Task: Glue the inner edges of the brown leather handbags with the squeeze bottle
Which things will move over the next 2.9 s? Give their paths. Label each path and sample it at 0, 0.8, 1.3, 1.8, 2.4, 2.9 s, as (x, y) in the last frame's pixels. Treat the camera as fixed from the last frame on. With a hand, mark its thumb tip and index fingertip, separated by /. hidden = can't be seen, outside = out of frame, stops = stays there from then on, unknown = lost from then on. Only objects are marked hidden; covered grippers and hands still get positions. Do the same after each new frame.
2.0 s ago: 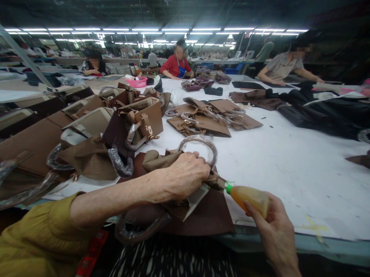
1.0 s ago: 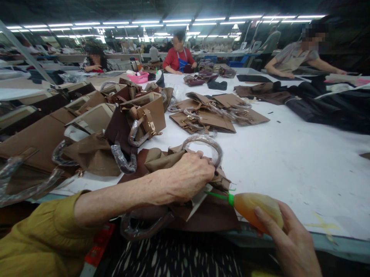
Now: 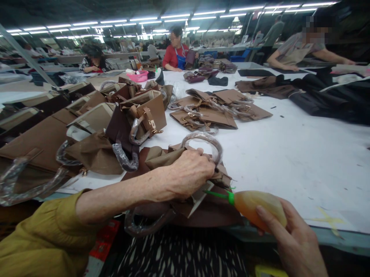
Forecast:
glue squeeze bottle with green nozzle: (258, 209) (258, 230) (252, 233) (254, 232) (251, 240) (258, 227)
right hand: (258, 203)/(260, 199) (258, 228)/(255, 216) (254, 230)/(250, 220) (257, 231)/(252, 222) (255, 240)/(245, 227) (258, 223)/(264, 213)

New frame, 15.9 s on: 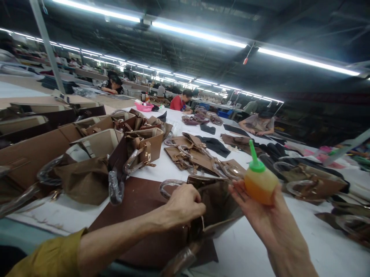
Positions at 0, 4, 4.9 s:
brown leather handbag with wrapped handles: (208, 212) hidden (205, 234)

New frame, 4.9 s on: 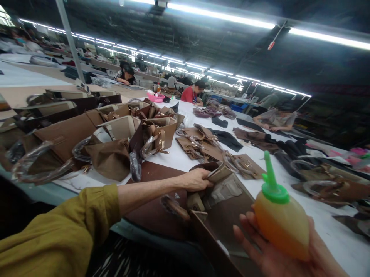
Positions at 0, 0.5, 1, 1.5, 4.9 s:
glue squeeze bottle with green nozzle: hidden (306, 219) (252, 224) (236, 219) hidden
brown leather handbag with wrapped handles: (217, 215) (203, 194) (190, 184) (183, 182) (179, 204)
left hand: (211, 187)/(214, 188) (212, 160)/(216, 163) (206, 164)/(208, 169) (192, 152)/(195, 155) (199, 177)/(202, 177)

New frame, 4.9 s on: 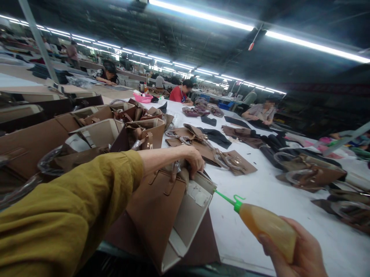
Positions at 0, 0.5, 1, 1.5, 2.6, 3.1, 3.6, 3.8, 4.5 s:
glue squeeze bottle with green nozzle: hidden hidden hidden (272, 220) (263, 232) (254, 239) (245, 248) (240, 249) (236, 243)
brown leather handbag with wrapped handles: (171, 212) (171, 211) (184, 194) stops
left hand: (190, 180)/(193, 179) (192, 178)/(197, 177) (200, 165)/(202, 172) (198, 168)/(202, 172) (197, 171)/(202, 175) (198, 172)/(202, 177) (198, 175)/(202, 178) (197, 176)/(202, 180) (197, 172)/(200, 175)

